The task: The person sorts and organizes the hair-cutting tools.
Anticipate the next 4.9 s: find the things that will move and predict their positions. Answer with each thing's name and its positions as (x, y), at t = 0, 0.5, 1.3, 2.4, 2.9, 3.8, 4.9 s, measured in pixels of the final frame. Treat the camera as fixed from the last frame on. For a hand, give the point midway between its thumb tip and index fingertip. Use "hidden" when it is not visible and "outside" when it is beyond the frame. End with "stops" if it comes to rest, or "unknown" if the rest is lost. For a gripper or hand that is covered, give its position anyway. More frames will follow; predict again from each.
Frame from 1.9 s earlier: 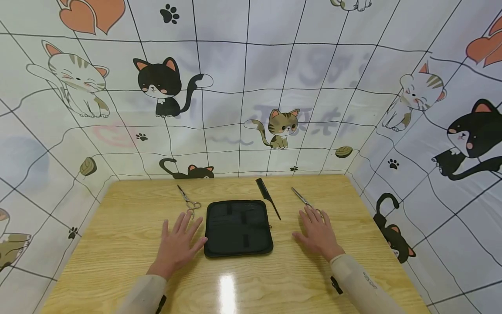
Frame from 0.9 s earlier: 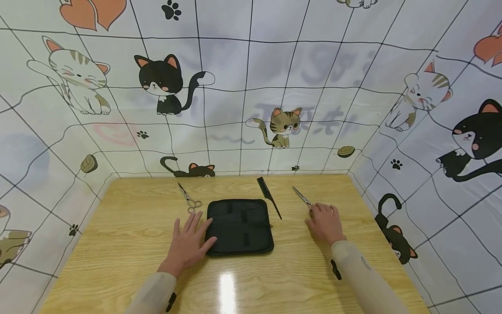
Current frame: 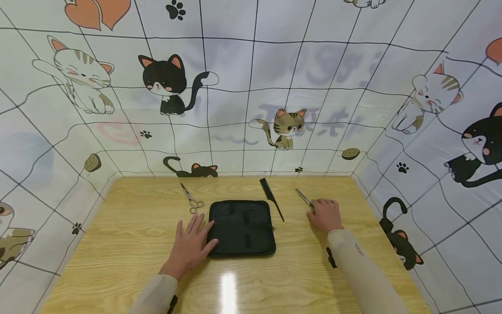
silver thinning shears: (309, 203) (308, 205) (307, 209) (306, 210) (306, 210) (303, 211) (288, 200)
right hand: (314, 207) (313, 207) (315, 212) (315, 215) (314, 214) (313, 217) (292, 206)

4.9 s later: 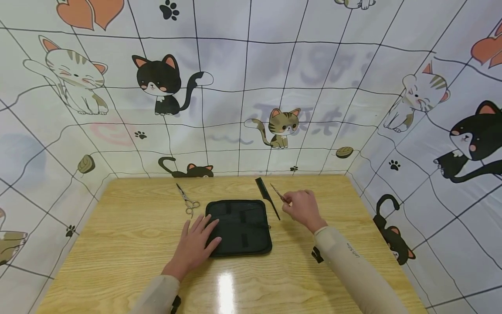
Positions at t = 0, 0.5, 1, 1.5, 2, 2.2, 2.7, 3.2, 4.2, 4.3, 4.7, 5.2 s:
silver thinning shears: (283, 199) (266, 203) (253, 205) (253, 207) (249, 212) (248, 213) (245, 215) (243, 216) (221, 214) (217, 216) (207, 215) (205, 218)
left hand: (222, 230) (242, 222) (255, 218) (257, 220) (253, 223) (253, 224) (252, 223) (247, 222) (222, 222) (219, 222) (206, 223) (202, 225)
right hand: (288, 204) (270, 204) (257, 208) (255, 209) (252, 215) (251, 216) (250, 217) (255, 215) (267, 234) unknown

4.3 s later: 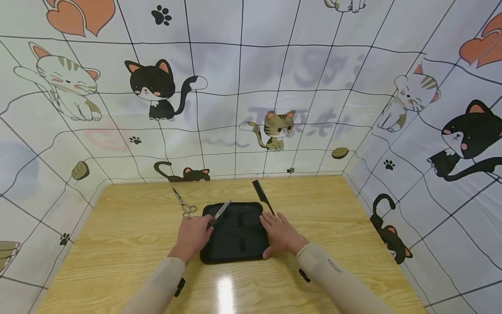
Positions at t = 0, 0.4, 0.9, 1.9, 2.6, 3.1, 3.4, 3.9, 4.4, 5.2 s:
silver thinning shears: (214, 220) (204, 219) (202, 222) (204, 221) (210, 217) (214, 216) (216, 216) (219, 215) (222, 214) (223, 213)
left hand: (216, 226) (203, 227) (198, 229) (203, 225) (207, 221) (213, 219) (213, 218) (216, 216) (219, 215) (222, 214)

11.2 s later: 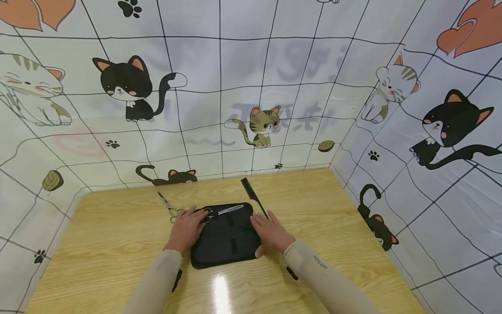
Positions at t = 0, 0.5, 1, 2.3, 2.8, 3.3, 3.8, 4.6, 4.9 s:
silver pointed hair scissors: (169, 208) (169, 208) (169, 208) (170, 208) (170, 209) (165, 217) (163, 219) stops
left hand: (209, 219) (202, 217) (186, 217) (170, 213) (173, 213) (169, 219) (167, 221) (163, 224) (158, 224)
right hand: (255, 237) (255, 237) (256, 237) (264, 224) stops

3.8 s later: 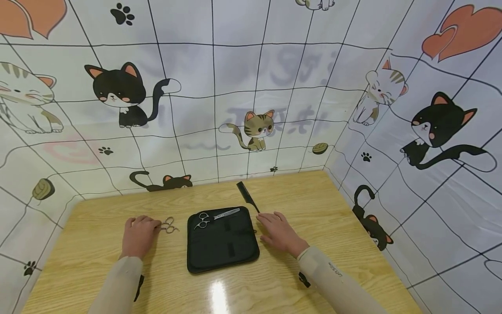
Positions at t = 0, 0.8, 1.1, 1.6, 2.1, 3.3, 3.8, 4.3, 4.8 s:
silver pointed hair scissors: (158, 225) (157, 228) (157, 228) (157, 228) (176, 222) (224, 226) (231, 227) (236, 228) (236, 229)
left hand: (162, 227) (158, 230) (153, 230) (156, 229) (177, 222) (223, 225) (231, 225) (236, 225) (236, 226)
right hand: (261, 227) (260, 227) (261, 227) (260, 227) (256, 223) (238, 223) (238, 225) (242, 226) (242, 229)

